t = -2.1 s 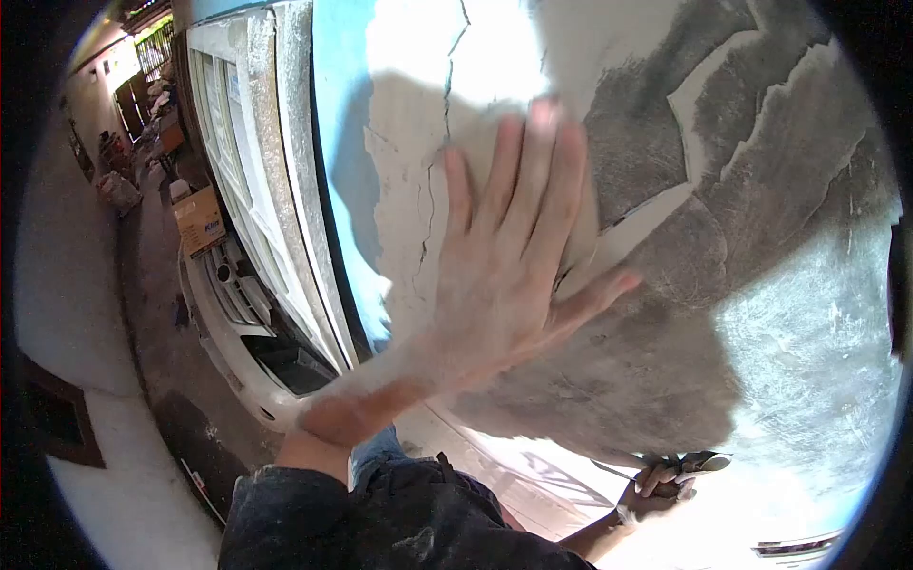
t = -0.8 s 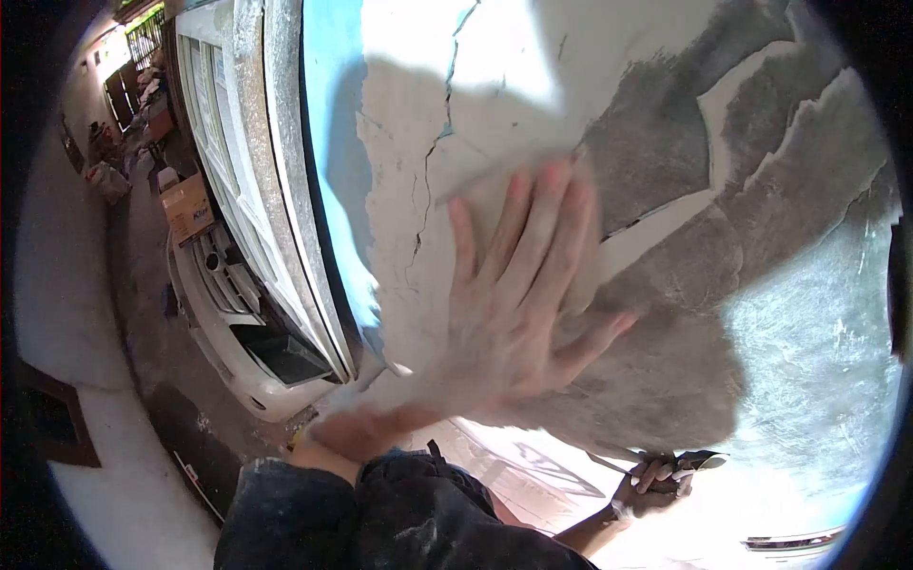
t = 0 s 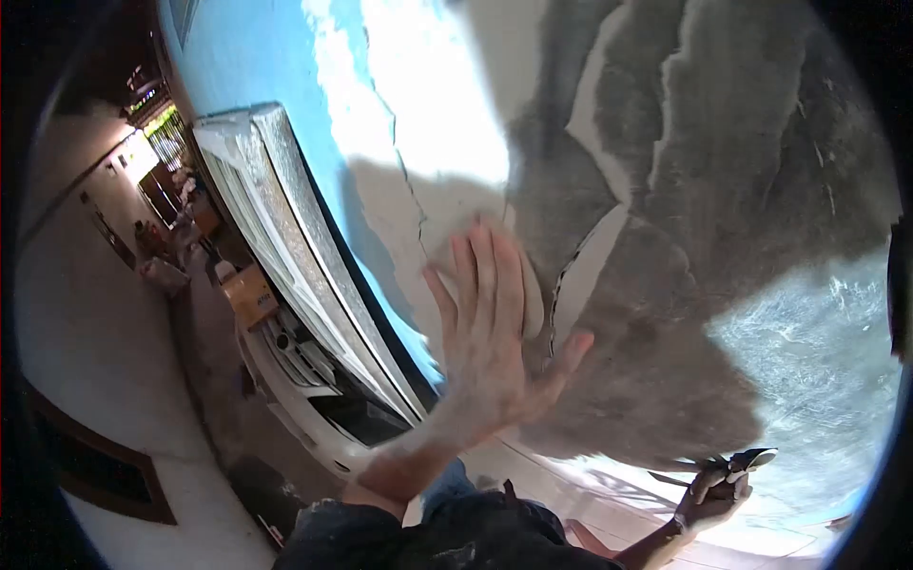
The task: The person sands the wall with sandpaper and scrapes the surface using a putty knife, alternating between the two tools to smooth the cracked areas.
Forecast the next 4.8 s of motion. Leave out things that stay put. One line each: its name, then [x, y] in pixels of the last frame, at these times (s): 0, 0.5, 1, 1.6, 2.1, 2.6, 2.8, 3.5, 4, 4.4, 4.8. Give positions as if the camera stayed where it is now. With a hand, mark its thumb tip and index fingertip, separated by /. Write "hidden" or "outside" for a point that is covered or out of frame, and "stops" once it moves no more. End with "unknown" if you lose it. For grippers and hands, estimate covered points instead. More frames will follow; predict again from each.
folded sandpaper sheet: [488, 282] [497, 267] [473, 226] [479, 285] [466, 234] [485, 291] [467, 235] [451, 222] [464, 269] [477, 284] [505, 283]
left hand: [579, 329]/[495, 232] [599, 327]/[506, 217] [595, 305]/[489, 176] [578, 331]/[496, 236] [587, 305]/[487, 192] [583, 345]/[508, 244] [587, 316]/[498, 195] [551, 307]/[489, 177] [539, 328]/[492, 226] [555, 342]/[502, 237] [612, 359]/[525, 231]

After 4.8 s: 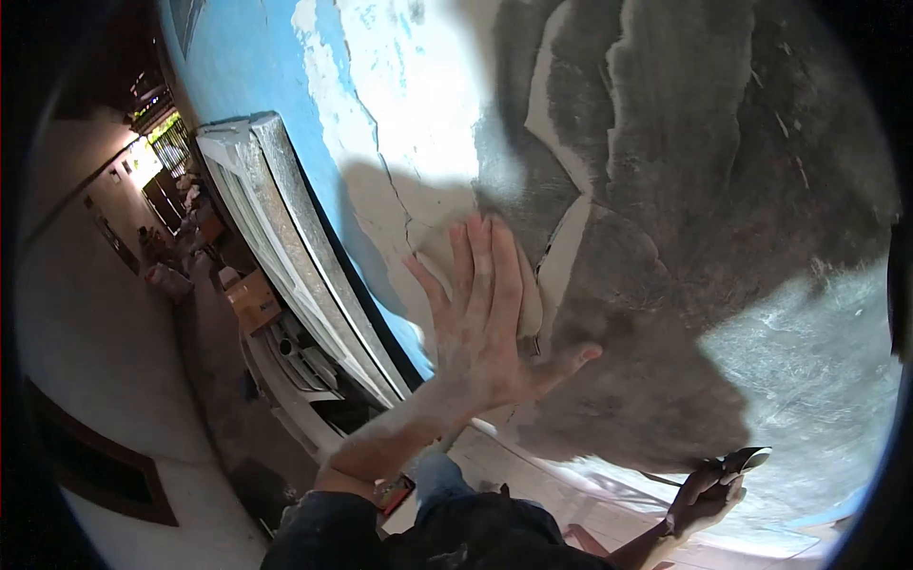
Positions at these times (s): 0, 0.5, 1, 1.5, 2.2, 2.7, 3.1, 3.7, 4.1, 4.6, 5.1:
folded sandpaper sheet: [479, 278] [466, 253] [478, 288] [473, 280] [460, 251] [469, 269] [474, 256] [491, 322] [467, 379] [453, 400] [470, 420]
putty knife with yellow handle: [728, 467] [731, 467] [730, 467] [729, 468] [725, 466] [724, 468] [727, 466] [717, 470] [662, 487] [534, 446] [492, 456]
left hand: [590, 353]/[495, 227] [591, 347]/[465, 214] [591, 352]/[475, 240] [587, 348]/[486, 235] [576, 312]/[469, 205] [573, 331]/[477, 230] [577, 320]/[487, 220] [532, 355]/[521, 292] [466, 400]/[490, 384] [446, 390]/[478, 389] [474, 397]/[494, 412]
right hand: [744, 479]/[736, 460] [746, 481]/[733, 462] [747, 480]/[733, 457] [748, 483]/[730, 462] [741, 489]/[729, 461] [744, 481]/[729, 461] [746, 481]/[731, 467] [744, 479]/[728, 456] [664, 480]/[655, 475] [516, 437]/[533, 427] [480, 442]/[490, 435]

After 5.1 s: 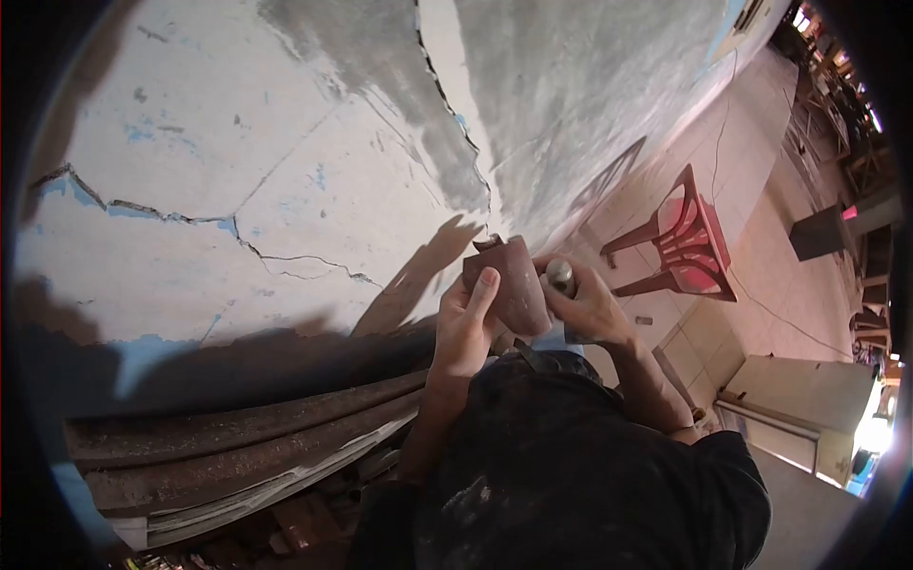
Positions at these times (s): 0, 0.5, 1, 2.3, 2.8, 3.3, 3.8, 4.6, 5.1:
folded sandpaper sheet: [511, 285] [525, 320] [534, 343] [446, 57] [378, 11] [388, 113] [384, 147] [387, 172] [304, 121]
putty knife with yellow handle: [558, 274] [581, 269] [569, 269] [220, 355] [234, 344] [229, 413] [212, 406] [221, 406] [221, 407]
left hand: [485, 271]/[506, 256] [523, 313]/[529, 296] [522, 332]/[534, 324] [285, 392]/[287, 371] [287, 386]/[296, 361] [299, 397]/[282, 370] [296, 394]/[291, 364] [298, 392]/[287, 362] [298, 386]/[288, 360]
right hand: [538, 282]/[530, 271] [593, 246]/[549, 238] [573, 250]/[527, 248] [438, 134]/[428, 61] [345, 102]/outside [363, 207]/[343, 120] [359, 246]/[335, 172] [370, 248]/[383, 191] [322, 229]/[279, 140]

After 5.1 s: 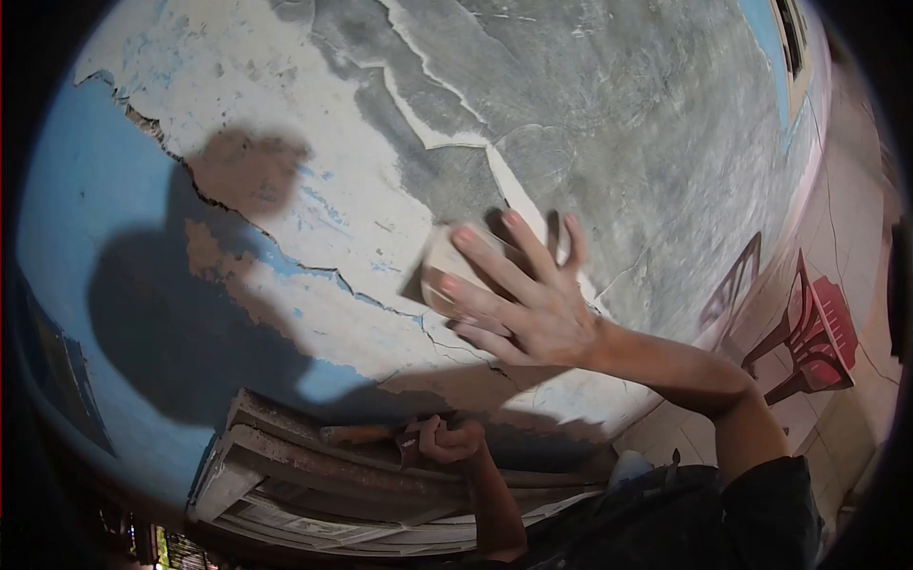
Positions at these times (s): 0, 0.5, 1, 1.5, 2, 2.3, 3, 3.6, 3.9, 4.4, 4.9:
folded sandpaper sheet: [459, 271] [469, 273] [484, 295] [445, 259] [505, 298] [446, 264] [387, 219] [394, 226] [372, 208] [376, 214] [451, 265]
right hand: [470, 330]/[446, 281] [467, 343]/[469, 292] [480, 352]/[484, 308] [455, 329]/[444, 277] [494, 356]/[494, 303] [457, 328]/[449, 264] [412, 283]/[375, 221] [405, 305]/[377, 215] [385, 301]/[353, 213] [390, 291]/[356, 205] [461, 331]/[439, 268]

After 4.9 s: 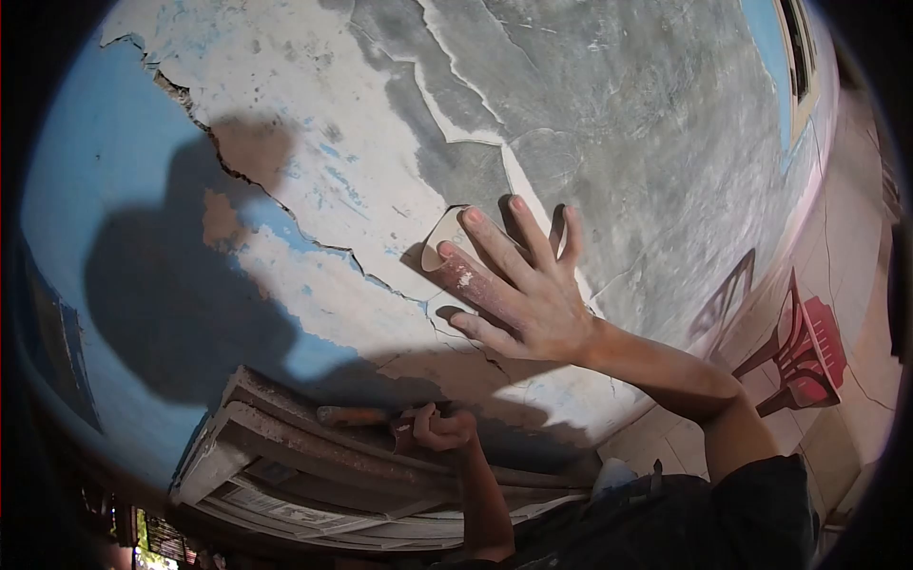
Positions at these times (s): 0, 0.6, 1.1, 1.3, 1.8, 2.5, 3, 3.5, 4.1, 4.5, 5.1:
folded sandpaper sheet: [459, 254] [520, 303] [509, 271] [518, 302] [510, 283] [517, 265] [510, 258] [519, 296] [493, 273] [493, 252] [524, 296]
right hand: [464, 319]/[449, 255] [505, 346]/[502, 299] [486, 334]/[488, 269] [502, 341]/[506, 283] [510, 325]/[501, 280] [492, 325]/[502, 256] [495, 318]/[493, 258] [506, 334]/[498, 290] [484, 329]/[482, 266] [490, 297]/[479, 246] [503, 339]/[505, 282]

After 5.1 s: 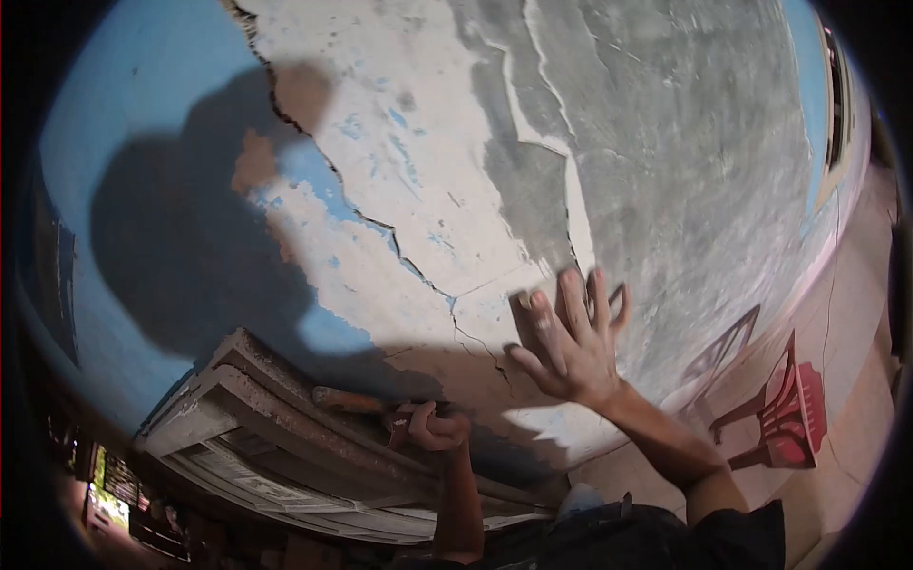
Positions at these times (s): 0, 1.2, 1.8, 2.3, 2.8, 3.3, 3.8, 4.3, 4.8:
folded sandpaper sheet: [549, 311] [589, 315] [635, 317] [599, 294] [573, 273] [562, 275] [559, 251] [571, 262] [582, 300]
right hand: [520, 349]/[535, 293] [574, 344]/[586, 305] [622, 338]/[616, 301] [641, 306]/[605, 285] [604, 305]/[601, 278] [560, 315]/[561, 286] [549, 297]/[545, 265] [550, 302]/[551, 272] [554, 331]/[555, 299]

